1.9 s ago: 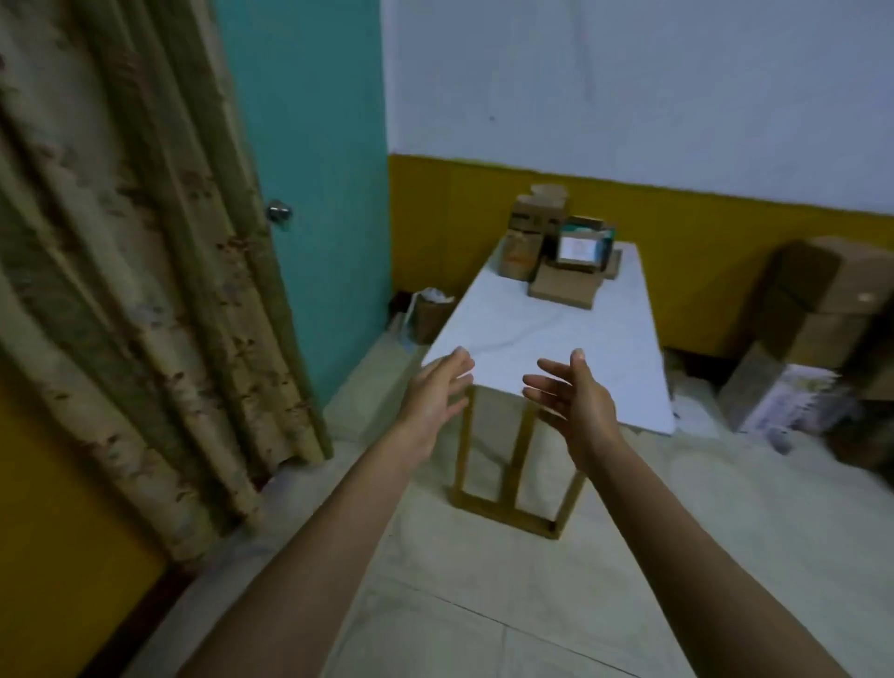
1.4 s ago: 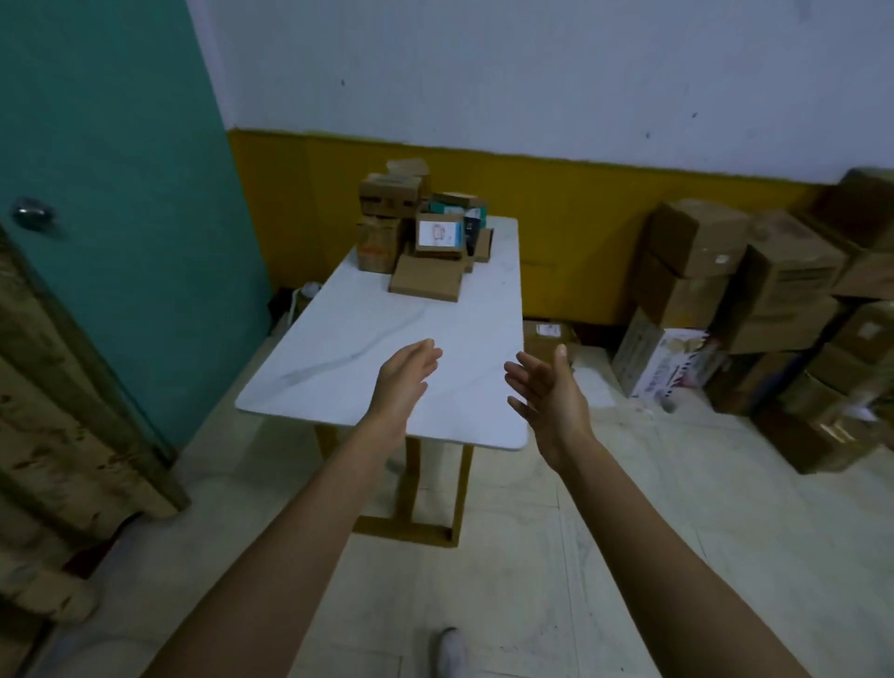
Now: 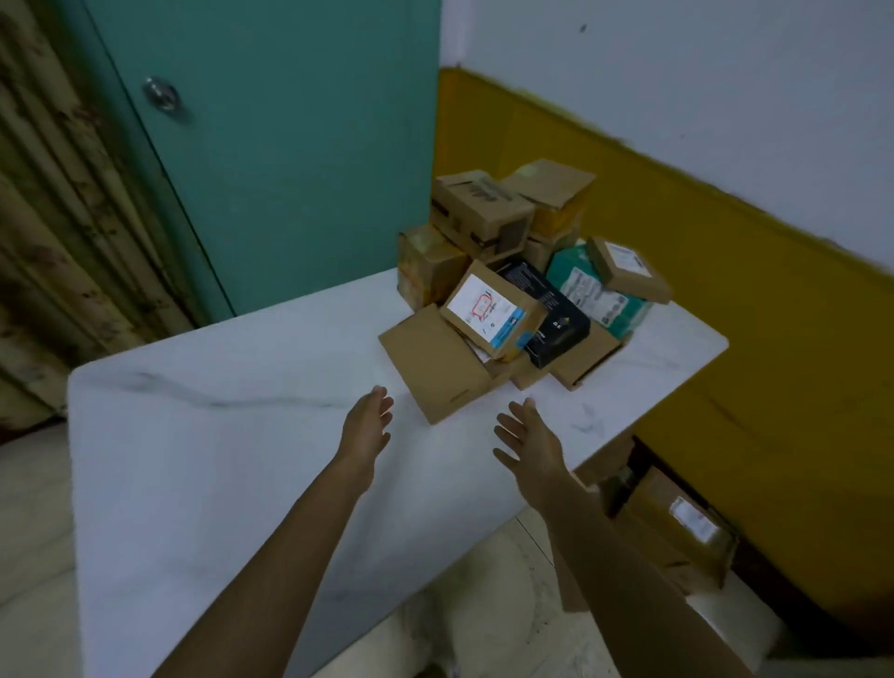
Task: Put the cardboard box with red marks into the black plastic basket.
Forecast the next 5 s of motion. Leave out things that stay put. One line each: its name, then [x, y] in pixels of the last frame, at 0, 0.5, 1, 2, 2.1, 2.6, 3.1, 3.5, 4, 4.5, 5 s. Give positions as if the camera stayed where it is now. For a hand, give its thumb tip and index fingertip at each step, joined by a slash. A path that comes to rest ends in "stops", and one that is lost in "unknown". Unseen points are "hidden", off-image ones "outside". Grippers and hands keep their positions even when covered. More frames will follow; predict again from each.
flat cardboard box with small red-edged sticker: [434, 363] [429, 360] [369, 325] [375, 288] [384, 287] [387, 299] [373, 348] [224, 520] hidden hidden hidden
left hand: [378, 386]/[384, 389] [410, 370]/[413, 373] [391, 318]/[409, 334] [354, 302]/[343, 291] [355, 295]/[339, 281] [356, 316]/[337, 300] [346, 380]/[323, 365] [190, 613]/[132, 602] unknown
right hand: [524, 400]/[506, 405] [456, 370]/[466, 354] [397, 353]/[389, 334] [430, 334]/[413, 322] [429, 341]/[412, 331] [431, 359]/[417, 349] [429, 400]/[411, 391] [329, 535]/[308, 526] outside unknown

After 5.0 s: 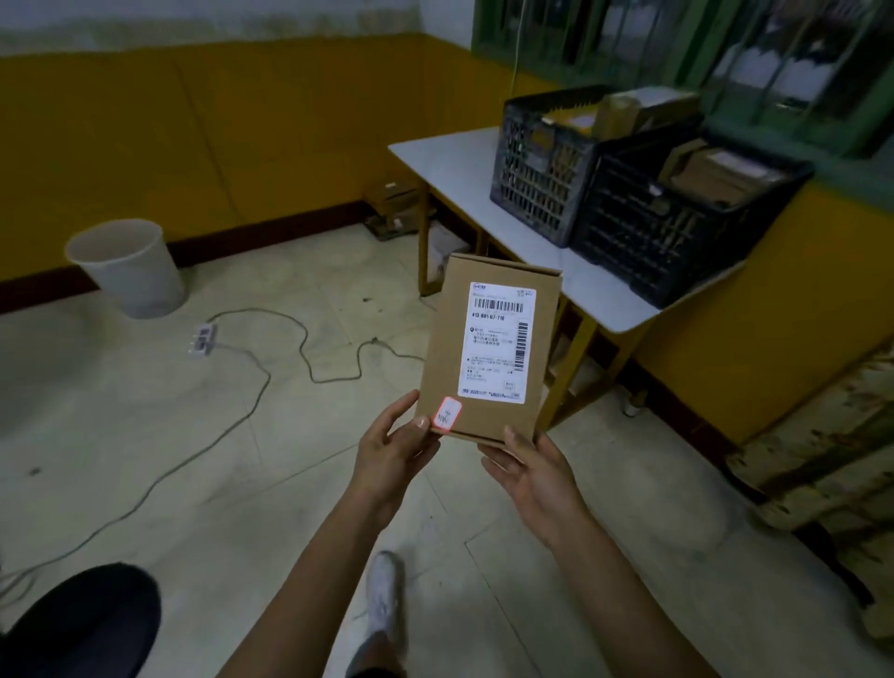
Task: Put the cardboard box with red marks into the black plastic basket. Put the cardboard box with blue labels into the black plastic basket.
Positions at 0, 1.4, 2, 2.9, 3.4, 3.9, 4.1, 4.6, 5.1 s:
flat cardboard box with small red-edged sticker: [490, 350] [719, 100] [737, 121] [750, 121] hidden hidden hidden hidden hidden
left hand: [428, 421]/[422, 394] [691, 137]/[689, 140] [725, 153]/[719, 165] [856, 195]/[852, 206] outside outside unknown
right hand: [501, 429]/[501, 413] [763, 145]/[764, 148] [755, 176]/[773, 167] [875, 224]/[889, 245] outside unknown

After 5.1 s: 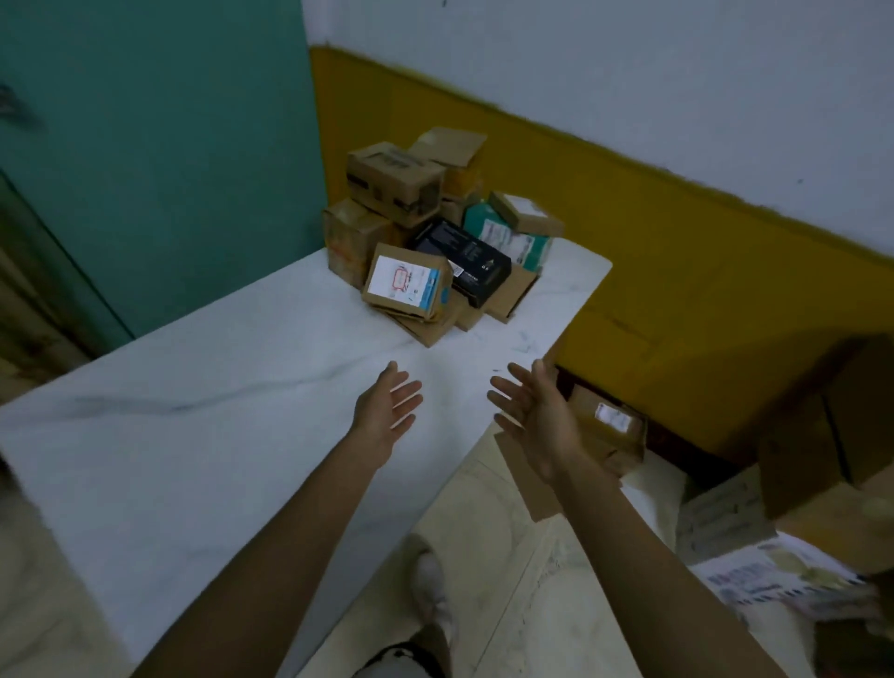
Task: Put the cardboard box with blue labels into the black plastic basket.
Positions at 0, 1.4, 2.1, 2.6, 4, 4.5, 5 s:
small cardboard box with blue-striped label: [407, 282] [416, 310] [365, 307] [361, 288] [374, 318] outside hidden
left hand: [396, 365]/[413, 377] [390, 289]/[383, 294] [404, 326]/[389, 321] [396, 311]/[393, 321] [396, 338]/[372, 349] outside unknown
right hand: [535, 362]/[504, 365] [413, 279]/[404, 277] [390, 310]/[377, 299] [382, 281]/[372, 273] [393, 304]/[372, 301] [155, 623]/[89, 632] unknown

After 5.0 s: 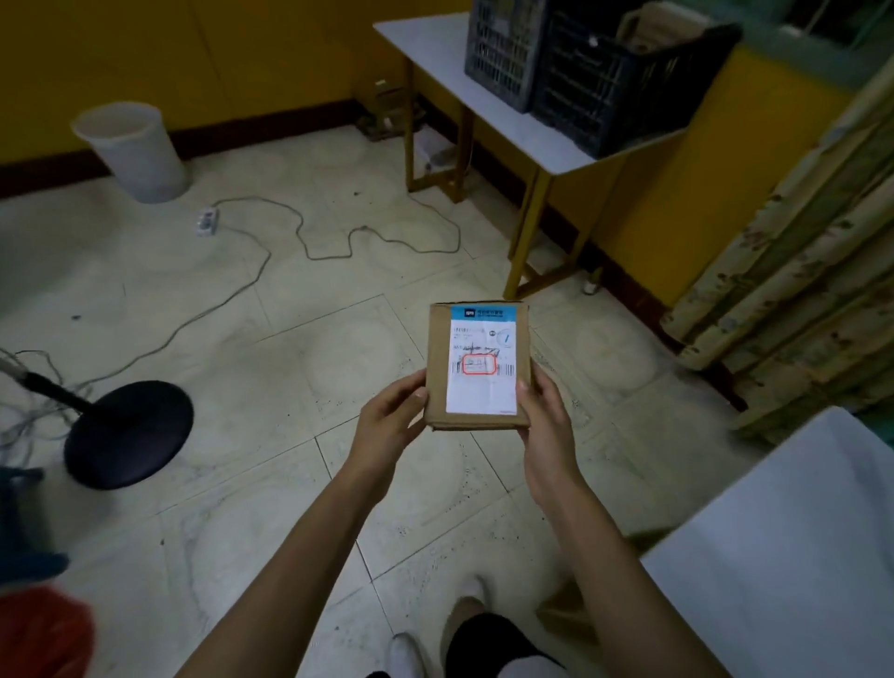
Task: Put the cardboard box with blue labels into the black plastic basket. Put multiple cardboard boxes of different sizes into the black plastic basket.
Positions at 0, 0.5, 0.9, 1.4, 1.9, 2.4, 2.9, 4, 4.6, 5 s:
small cardboard box with blue-striped label: [479, 365] [462, 191] [491, 96] outside outside [612, 40] [602, 56] outside hidden hidden
left hand: [422, 387]/[434, 367] [425, 192]/[432, 177] [460, 98]/[466, 89] [536, 1]/outside outside [615, 38]/[619, 35] [601, 60]/[613, 57] [676, 1]/[694, 16] [659, 108]/[672, 143] [648, 222]/[645, 276]
right hand: [514, 380]/[516, 356] [486, 200]/[484, 184] [509, 111]/[514, 90] [571, 27]/[584, 15] outside [614, 55]/[600, 68] [608, 55]/[595, 76] [685, 10]/[704, 39] [618, 137]/[624, 174] [552, 270]/[575, 326]

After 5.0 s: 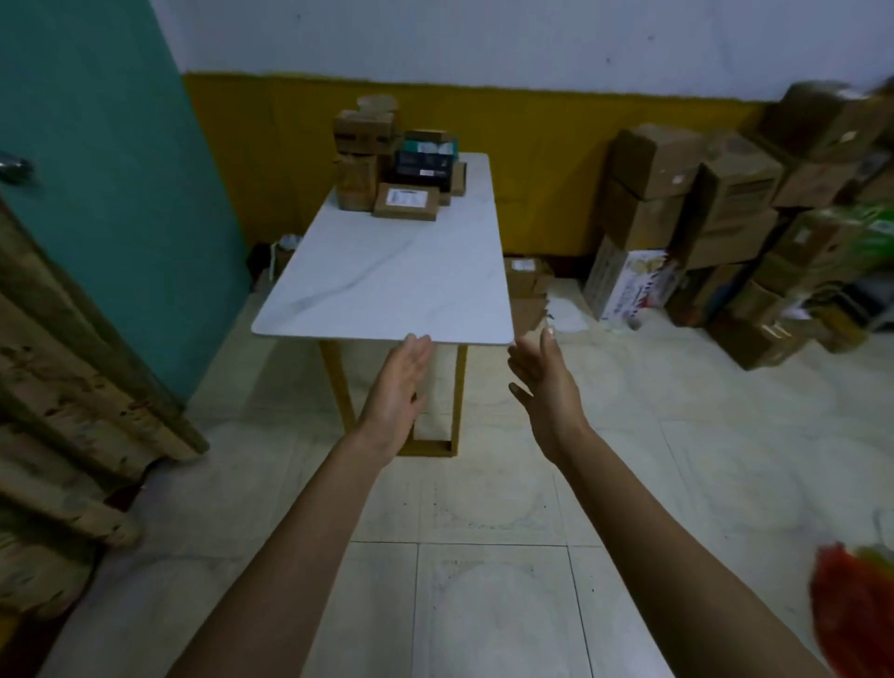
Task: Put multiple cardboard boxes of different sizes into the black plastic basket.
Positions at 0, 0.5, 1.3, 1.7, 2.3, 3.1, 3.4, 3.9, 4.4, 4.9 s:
cardboard box with printed bottle pictures: [365, 133] [365, 133] [365, 133] [365, 133] [365, 133] [363, 130] [375, 129] [393, 138] [396, 138] [398, 142]
left hand: [410, 338]/[429, 337] [522, 230]/[531, 237] [506, 188]/[510, 194] [495, 170]/[492, 177] [415, 151]/[414, 155] [383, 127]/[379, 135] [394, 112]/[374, 130] [402, 117]/[396, 125] [412, 118]/[396, 126] [413, 127]/[401, 136]
right hand: [544, 332]/[516, 337] [617, 240]/[576, 251] [551, 168]/[538, 182] [519, 157]/[510, 167] [443, 132]/[440, 142] [393, 103]/[380, 131] [406, 122]/[391, 113] [413, 113]/[398, 132] [415, 123]/[402, 124] [428, 126]/[407, 134]

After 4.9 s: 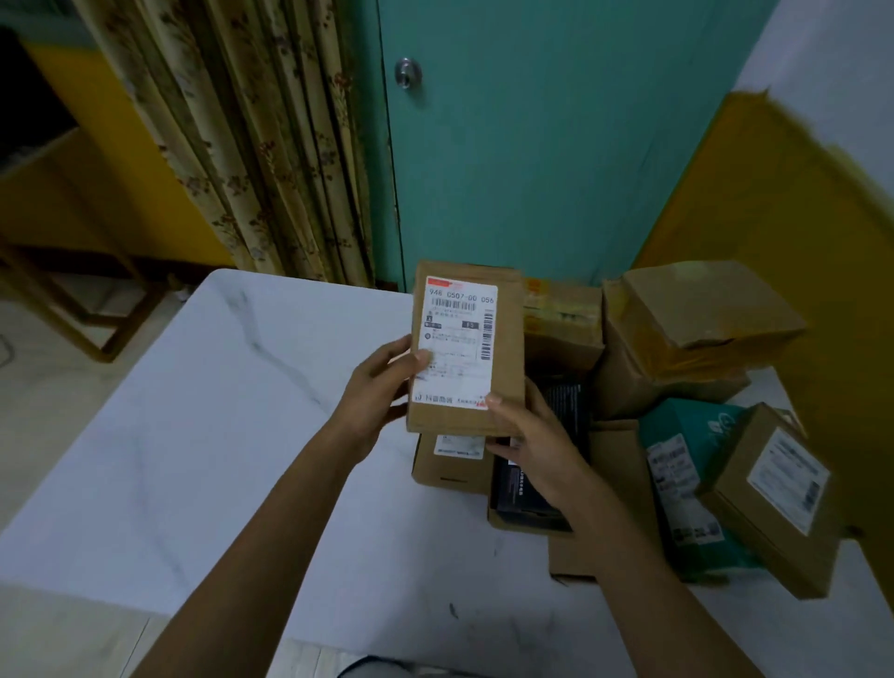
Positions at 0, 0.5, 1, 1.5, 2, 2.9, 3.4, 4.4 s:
cardboard box with printed bottle pictures: [468, 350] [473, 340] [479, 332] [432, 334] [162, 403] outside outside outside
left hand: [425, 351]/[426, 338] [422, 366]/[417, 321] [428, 372]/[420, 326] [387, 385]/[385, 347] [34, 520]/[61, 455] outside outside outside
right hand: [479, 398]/[493, 362] [490, 413]/[505, 355] [497, 403]/[513, 347] [480, 389]/[476, 349] [192, 466]/[204, 418] outside outside outside

